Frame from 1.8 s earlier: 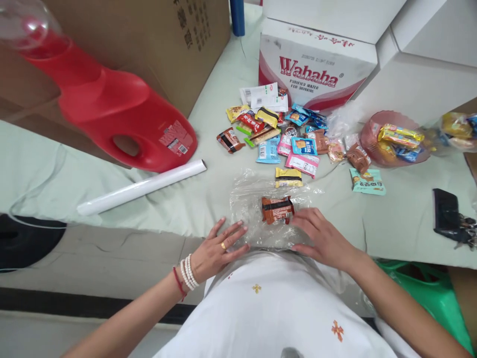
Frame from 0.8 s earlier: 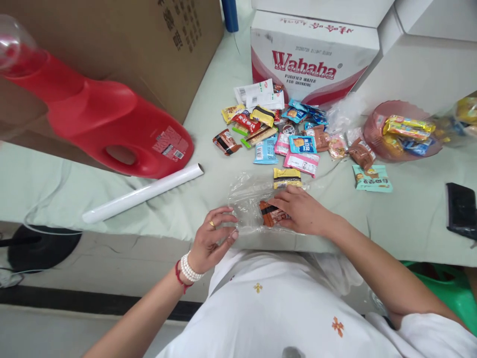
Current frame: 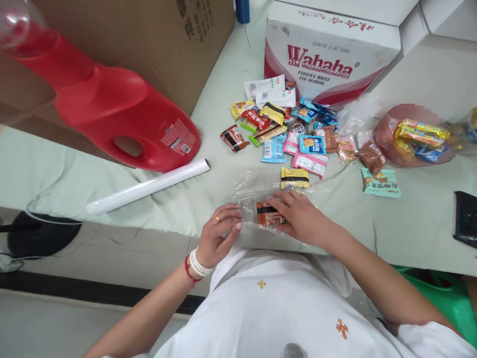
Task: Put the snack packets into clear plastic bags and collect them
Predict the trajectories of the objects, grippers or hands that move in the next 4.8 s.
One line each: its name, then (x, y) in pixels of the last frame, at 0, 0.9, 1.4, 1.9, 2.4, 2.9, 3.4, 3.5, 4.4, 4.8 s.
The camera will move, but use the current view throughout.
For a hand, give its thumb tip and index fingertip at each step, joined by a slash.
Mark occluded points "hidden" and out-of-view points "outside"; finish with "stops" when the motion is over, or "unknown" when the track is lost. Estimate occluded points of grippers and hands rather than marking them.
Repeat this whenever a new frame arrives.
brown snack packet with black stripe: (270, 213) (273, 211) (279, 213) (275, 211) (264, 209) (263, 208) (261, 211) (262, 210) (271, 211) (303, 188)
clear plastic wrap: (256, 202) (258, 205) (282, 206) (278, 211) (261, 205) (265, 209) (263, 212) (263, 211) (277, 212) (304, 189)
left hand: (238, 225)/(244, 229) (220, 211)/(224, 206) (271, 216)/(282, 210) (273, 215)/(278, 212) (257, 221)/(261, 225) (247, 210)/(255, 208) (244, 214)/(239, 211) (243, 216)/(237, 220) (273, 211)/(264, 203) (297, 223)/(306, 198)
right hand: (277, 223)/(267, 203) (286, 204)/(284, 208) (287, 187)/(286, 185) (277, 196)/(273, 199) (275, 220)/(255, 215) (271, 220)/(254, 218) (265, 221)/(253, 220) (263, 221)/(253, 221) (293, 213)/(290, 214) (301, 204)/(298, 188)

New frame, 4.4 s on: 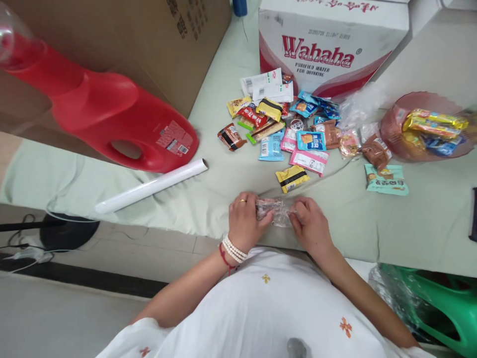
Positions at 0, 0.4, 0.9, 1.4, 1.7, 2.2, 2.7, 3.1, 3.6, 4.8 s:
brown snack packet with black stripe: (268, 210) (297, 188) (439, 128) (426, 130) (417, 132) stops
clear plastic wrap: (274, 211) (297, 189) (442, 129) (426, 131) (417, 132) stops
clear plastic wrap: hidden hidden hidden hidden (361, 113) (356, 115) (332, 178) (308, 200) (302, 180) (290, 194)
left hand: (271, 209)/(261, 201) (294, 222)/(302, 197) (251, 216)/(254, 206) (251, 220)/(257, 217) (250, 221)/(256, 219) (250, 219)/(257, 219) (263, 208)/(266, 214) (303, 197)/(295, 199) (288, 186)/(283, 185) (279, 170)/(275, 174)
right hand: (291, 212)/(288, 212) (298, 203)/(295, 187) (457, 118)/(448, 115) (408, 123)/(403, 124) (370, 132)/(368, 132) (367, 132)/(368, 129) (343, 178)/(333, 173) (316, 214)/(311, 210) (323, 192)/(326, 193) (305, 207)/(307, 208)

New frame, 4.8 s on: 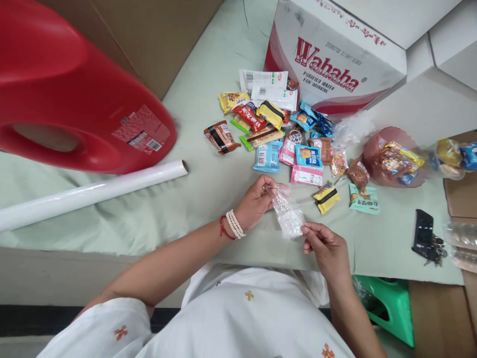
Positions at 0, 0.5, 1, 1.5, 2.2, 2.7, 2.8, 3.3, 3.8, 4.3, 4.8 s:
clear plastic wrap: (288, 214) (294, 209) (297, 206) (294, 206) (280, 181) (284, 216) (284, 216) (281, 220) (281, 231) (285, 252) (292, 242)
left hand: (283, 189)/(273, 189) (271, 173)/(259, 175) (271, 171)/(259, 174) (272, 170)/(258, 175) (286, 198)/(280, 200) (283, 203)/(279, 203) (281, 203)/(279, 204) (279, 206)/(278, 209) (287, 201)/(282, 201) (311, 207)/(301, 210) (312, 213)/(301, 217)
right hand: (303, 228)/(302, 227) (326, 242)/(322, 237) (334, 238)/(333, 242) (319, 220)/(319, 216) (281, 203)/(281, 205) (314, 184)/(302, 186) (306, 187)/(300, 187) (309, 183)/(305, 186) (310, 192)/(307, 192) (302, 217)/(296, 211) (309, 210)/(307, 213)

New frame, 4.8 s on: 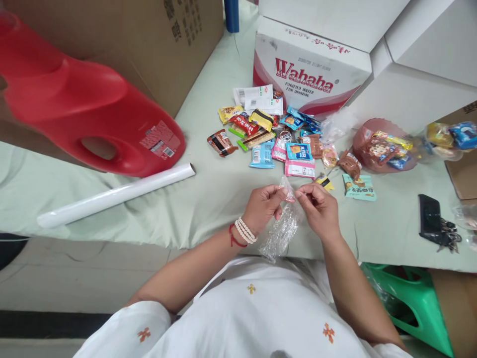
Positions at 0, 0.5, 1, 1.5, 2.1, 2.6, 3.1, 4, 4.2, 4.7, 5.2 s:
clear plastic wrap: (283, 221) (286, 211) (288, 209) (291, 207) (292, 213) (294, 212) (294, 217) (293, 224) (299, 225) (301, 226) (295, 221)
left hand: (295, 191)/(290, 199) (280, 195)/(272, 192) (272, 175)/(262, 178) (286, 200)/(277, 207) (277, 194)/(273, 205) (286, 219)/(276, 227) (268, 210)/(259, 219) (280, 224)/(260, 230) (277, 214)/(270, 221) (278, 232)/(276, 223) (270, 201)/(267, 208)
right hand: (296, 192)/(296, 196) (315, 184)/(315, 189) (306, 196)/(306, 202) (315, 189)/(313, 194) (311, 203)/(309, 211) (306, 205)/(305, 213) (317, 211)/(317, 218) (317, 214)/(321, 221) (325, 217)/(328, 227) (318, 214)/(309, 213) (316, 210)/(312, 212)

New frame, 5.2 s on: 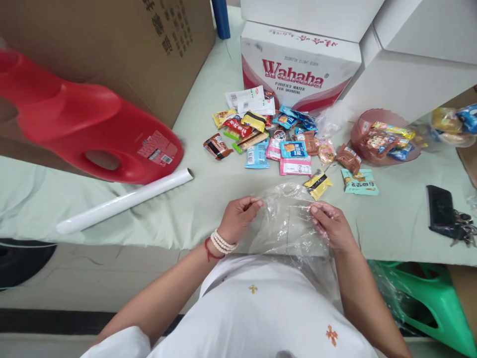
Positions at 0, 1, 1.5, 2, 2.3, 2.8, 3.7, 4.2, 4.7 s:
clear plastic wrap: (287, 220) (274, 215) (274, 213) (270, 210) (269, 208) (269, 215) stops
pink snack packet: (295, 167) (295, 167) (295, 167) (295, 167) (295, 167) (295, 167) (296, 161) (283, 155) (261, 206)
pink snack packet: (274, 149) (274, 149) (274, 149) (274, 149) (274, 149) (274, 149) (274, 149) (274, 150) (255, 208)
left hand: (264, 200)/(262, 208) (259, 210)/(260, 191) (251, 205)/(244, 181) (244, 216)/(243, 188) (246, 233)/(254, 210) (247, 256)/(253, 220) (244, 230)/(242, 200) (241, 219)/(243, 199) (241, 220)/(243, 199)
right hand: (311, 207)/(308, 210) (313, 206)/(302, 203) (322, 184)/(323, 181) (327, 256)/(318, 239) (302, 255)/(294, 250) (326, 213)/(320, 214) (297, 177)/(299, 156) (281, 164)/(285, 149) (265, 219)/(264, 195)

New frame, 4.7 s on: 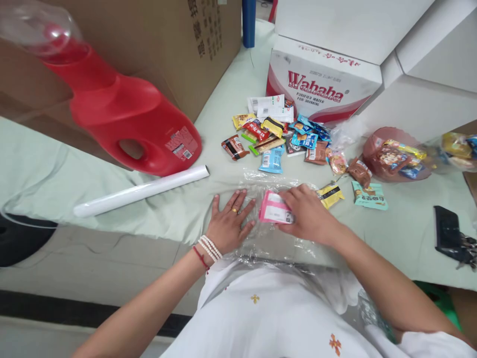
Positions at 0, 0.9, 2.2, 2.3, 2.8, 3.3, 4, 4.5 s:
clear plastic wrap: (282, 229) (287, 218) (283, 209) (282, 207) (282, 205) (279, 208) (275, 208) (282, 210)
left hand: (252, 221)/(256, 200) (247, 254)/(258, 223) (253, 223)/(250, 223) (250, 212)/(245, 217) (249, 195)/(243, 192) (252, 194)/(252, 188) (239, 192)/(239, 203) (250, 206)/(244, 210)
right hand: (278, 222)/(279, 198) (313, 246)/(306, 247) (306, 214)/(305, 216) (309, 212)/(309, 217) (305, 194)/(308, 194) (285, 199)/(281, 201) (277, 228)/(267, 222) (277, 233)/(266, 223)

